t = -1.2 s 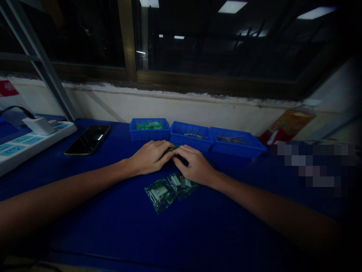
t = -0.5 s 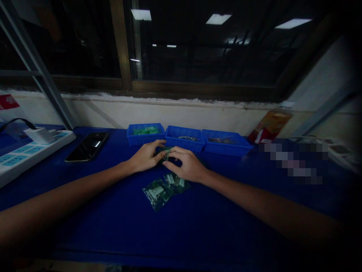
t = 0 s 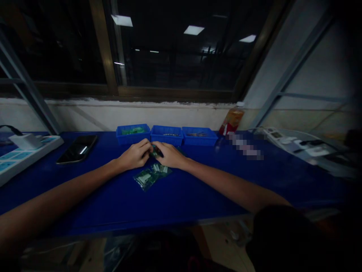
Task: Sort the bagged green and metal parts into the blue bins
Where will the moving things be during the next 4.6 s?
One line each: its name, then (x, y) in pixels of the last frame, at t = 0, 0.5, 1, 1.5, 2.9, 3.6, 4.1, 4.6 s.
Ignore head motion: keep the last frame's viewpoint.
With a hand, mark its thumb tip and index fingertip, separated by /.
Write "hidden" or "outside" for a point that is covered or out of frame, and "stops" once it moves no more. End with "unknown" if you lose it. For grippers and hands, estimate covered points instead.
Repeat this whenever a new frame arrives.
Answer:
small green bag of parts: (154, 151) (154, 152) (157, 151) (157, 150) (151, 145) (154, 146) (156, 146) (156, 149)
left hand: (146, 152)/(151, 153) (145, 151)/(149, 154) (148, 151)/(150, 153) (154, 150)/(150, 149) (147, 144)/(148, 136) (149, 146)/(147, 147) (147, 145)/(149, 146) (155, 149)/(154, 143)
right hand: (156, 154)/(150, 145) (157, 158)/(149, 143) (159, 156)/(154, 146) (158, 156)/(153, 141) (156, 153)/(154, 145) (155, 151)/(153, 139) (157, 150)/(155, 140) (161, 151)/(157, 149)

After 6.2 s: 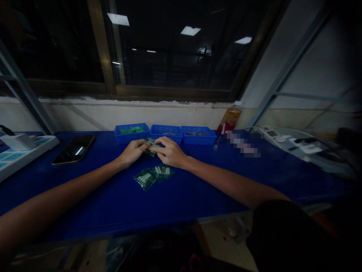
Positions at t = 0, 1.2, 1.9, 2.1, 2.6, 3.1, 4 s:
left hand: (151, 142)/(150, 149) (148, 138)/(150, 151) (157, 159)/(161, 157) (151, 144)/(152, 154) (150, 143)/(151, 146) (149, 141)/(153, 152) (123, 130)/(121, 127)
right hand: (158, 151)/(149, 151) (156, 152)/(149, 150) (159, 145)/(161, 152) (157, 149)/(154, 149) (154, 149)/(156, 154) (157, 147)/(155, 150) (160, 154)/(160, 156)

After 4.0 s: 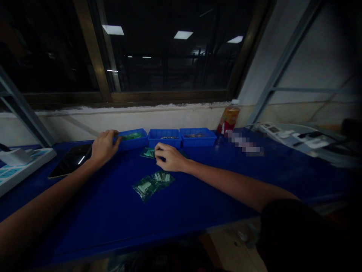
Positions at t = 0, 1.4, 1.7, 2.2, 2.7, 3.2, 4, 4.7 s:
left hand: (120, 137)/(119, 134) (142, 151)/(140, 140) (146, 159)/(152, 159) (145, 145)/(148, 155) (146, 153)/(146, 148) (146, 150)/(145, 153) (146, 145)/(147, 155) (147, 153)/(145, 151)
right hand: (159, 160)/(159, 162) (160, 160)/(154, 160) (155, 149)/(159, 158) (154, 157)/(153, 158) (159, 155)/(161, 159) (152, 158)/(150, 149) (158, 154)/(158, 155) (152, 154)/(155, 159)

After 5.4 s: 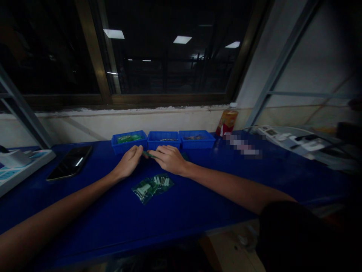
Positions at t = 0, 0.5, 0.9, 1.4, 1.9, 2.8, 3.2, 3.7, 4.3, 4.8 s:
left hand: (143, 147)/(145, 157) (142, 148)/(142, 148) (146, 154)/(145, 152) (143, 144)/(145, 155) (145, 153)/(147, 151) (140, 144)/(146, 159) (144, 153)/(147, 151) (138, 144)/(146, 154) (146, 155)/(149, 150) (146, 159)/(154, 155)
right hand: (155, 157)/(148, 153) (154, 155)/(153, 145) (154, 157)/(156, 158) (156, 155)/(155, 156) (153, 152)/(157, 161) (153, 157)/(153, 157) (157, 146)/(157, 160) (155, 152)/(151, 151) (157, 146)/(156, 157) (158, 150)/(157, 157)

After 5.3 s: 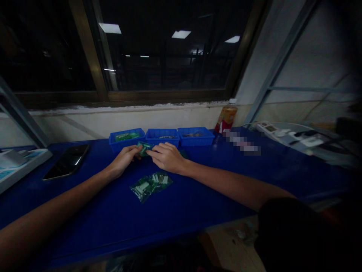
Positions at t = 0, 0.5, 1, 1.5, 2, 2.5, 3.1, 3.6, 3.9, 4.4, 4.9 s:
small green bag of parts: (144, 149) (150, 154) (152, 152) (147, 151) (133, 136) (125, 135) stops
green bag of pale metal parts: (161, 180) (161, 180) (161, 180) (161, 180) (161, 180) (161, 180) (161, 180) (161, 180) (159, 175) (149, 161) (142, 152)
left hand: (142, 145)/(144, 153) (150, 160)/(153, 152) (149, 161)/(151, 152) (149, 157)/(147, 145) (127, 140)/(129, 134) (124, 149)/(119, 137) (124, 148)/(117, 136) (139, 151)/(136, 138) (150, 158)/(149, 146) (147, 152)/(146, 163) (140, 146)/(138, 150)
right hand: (153, 157)/(147, 154) (152, 149)/(158, 159) (155, 151)/(159, 157) (154, 152)/(148, 150) (154, 152)/(149, 150) (157, 153)/(155, 152) (155, 163)/(160, 166) (155, 173)/(148, 168) (158, 183)/(156, 173) (153, 161)/(150, 162) (157, 158)/(159, 161)

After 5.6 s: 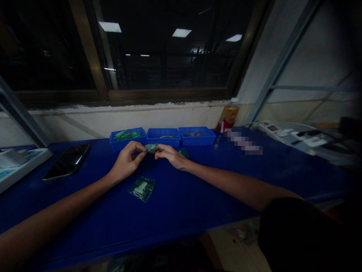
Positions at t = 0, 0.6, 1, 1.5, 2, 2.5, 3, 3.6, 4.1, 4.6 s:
green bag of pale metal parts: (151, 149) (149, 155) (147, 149) (150, 151) (148, 151) (154, 152) (146, 154) (154, 153) (148, 154) (149, 155)
left hand: (145, 153)/(145, 152) (143, 148)/(144, 159) (142, 148)/(142, 150) (146, 149)/(147, 157) (143, 148)/(142, 152) (153, 158)/(150, 162) (143, 144)/(146, 158) (149, 158)/(152, 157) (143, 145)/(148, 159) (150, 155)/(144, 160)
right hand: (156, 153)/(155, 156) (156, 155)/(148, 151) (152, 154)/(153, 157) (155, 152)/(152, 155) (155, 160)/(153, 155) (154, 151)/(157, 160) (154, 157)/(147, 154) (155, 146)/(154, 161) (153, 158)/(153, 162) (149, 170)/(153, 164)

